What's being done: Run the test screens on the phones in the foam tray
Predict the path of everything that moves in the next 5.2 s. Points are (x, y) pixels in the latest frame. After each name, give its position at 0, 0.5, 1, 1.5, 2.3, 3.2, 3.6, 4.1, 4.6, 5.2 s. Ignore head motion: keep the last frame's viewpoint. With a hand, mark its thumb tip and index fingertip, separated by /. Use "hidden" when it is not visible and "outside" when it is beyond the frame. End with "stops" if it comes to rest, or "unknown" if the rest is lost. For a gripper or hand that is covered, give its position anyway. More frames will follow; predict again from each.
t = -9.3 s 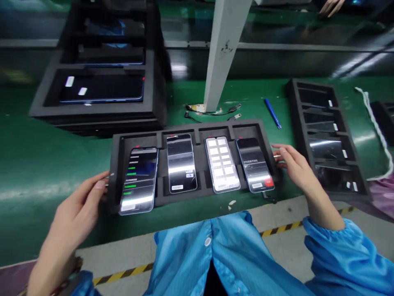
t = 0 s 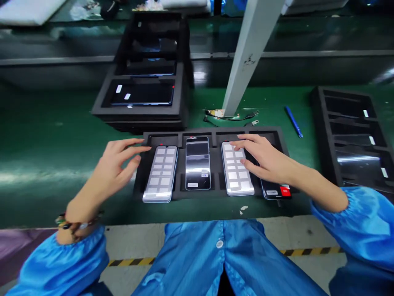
blue-edged smartphone with lit test screen: (161, 173) (159, 174) (164, 162) stops
smartphone with grid test screen: (237, 169) (234, 168) (233, 158) stops
left hand: (137, 156)/(146, 151) (155, 202)/(152, 165) (147, 172)/(145, 147) (149, 152)/(151, 141) (152, 160)/(159, 146) (144, 194)/(155, 186) (158, 193)/(171, 185) (149, 194)/(165, 184) (161, 192)/(171, 185) (146, 191)/(157, 183)
right hand: (241, 161)/(231, 153) (232, 204)/(223, 166) (240, 160)/(234, 136) (226, 184)/(216, 152) (233, 165)/(219, 149) (240, 200)/(221, 183) (253, 200)/(236, 182) (238, 203)/(224, 185) (254, 198)/(243, 183) (260, 195)/(245, 181)

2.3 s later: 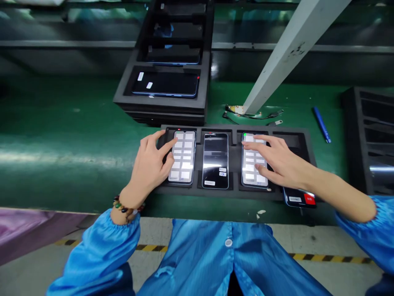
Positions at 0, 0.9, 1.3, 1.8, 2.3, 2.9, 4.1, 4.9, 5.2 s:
left hand: (171, 153)/(178, 139) (162, 187)/(173, 180) (176, 187)/(190, 181) (167, 187)/(186, 179) (179, 186)/(190, 180) (165, 184)/(177, 177) (179, 187)/(190, 182) (179, 182)/(192, 171) (181, 172)/(193, 160)
right hand: (256, 166)/(243, 148) (262, 204)/(244, 184) (278, 205)/(260, 185) (260, 207)/(246, 186) (278, 204)/(267, 186) (286, 201)/(271, 184) (282, 201)/(266, 185) (278, 189)/(266, 175) (278, 176)/(266, 162)

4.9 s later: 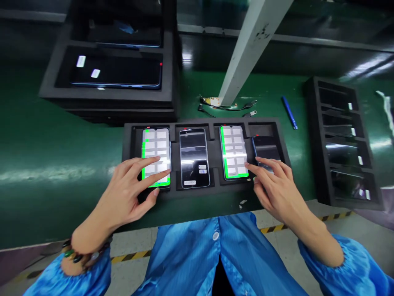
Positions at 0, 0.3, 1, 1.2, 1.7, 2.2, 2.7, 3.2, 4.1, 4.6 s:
left hand: (153, 188)/(167, 174) (154, 177)/(168, 161) (157, 146)/(165, 132) (157, 145)/(165, 131) (157, 146)/(163, 133) (142, 146)/(149, 134) (140, 144)/(144, 131) (140, 152)/(146, 140) (144, 145)/(149, 131) (149, 151)/(155, 138)
right hand: (255, 179)/(243, 167) (254, 166)/(243, 154) (249, 137)/(238, 128) (250, 140)/(238, 131) (250, 145)/(240, 136) (236, 139)/(224, 129) (243, 138)/(232, 128) (234, 147)/(220, 138) (244, 140)/(232, 129) (241, 144)/(228, 134)

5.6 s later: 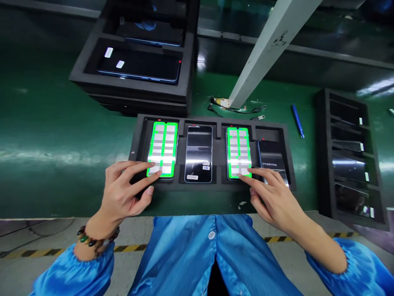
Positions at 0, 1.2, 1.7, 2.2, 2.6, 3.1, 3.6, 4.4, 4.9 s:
left hand: (149, 184)/(162, 174) (158, 179)/(166, 167) (140, 176)/(148, 165) (141, 178)/(151, 167) (167, 171)/(177, 157) (155, 169)/(161, 158) (144, 163)/(149, 154) (147, 157)/(151, 147) (164, 154)/(170, 145)
right hand: (253, 190)/(238, 177) (247, 181)/(234, 167) (245, 179)/(234, 167) (256, 173)/(246, 162) (243, 169)/(230, 155) (249, 167)/(237, 156) (254, 163)/(245, 151) (255, 162)/(247, 150) (237, 158)/(231, 146)

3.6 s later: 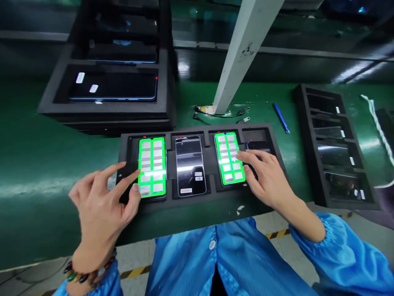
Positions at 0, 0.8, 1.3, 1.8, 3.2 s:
left hand: (134, 184)/(138, 173) (136, 177)/(140, 166) (154, 172)/(159, 160) (147, 163)/(146, 152) (97, 143)/(115, 138)
right hand: (246, 167)/(235, 156) (246, 165)/(237, 154) (228, 164)/(221, 153) (228, 155)/(222, 142) (290, 117)/(265, 118)

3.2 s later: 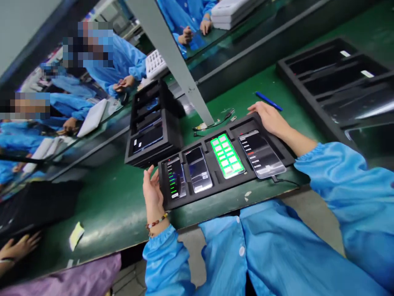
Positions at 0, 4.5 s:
left hand: (146, 170)/(156, 167) (130, 159)/(141, 168)

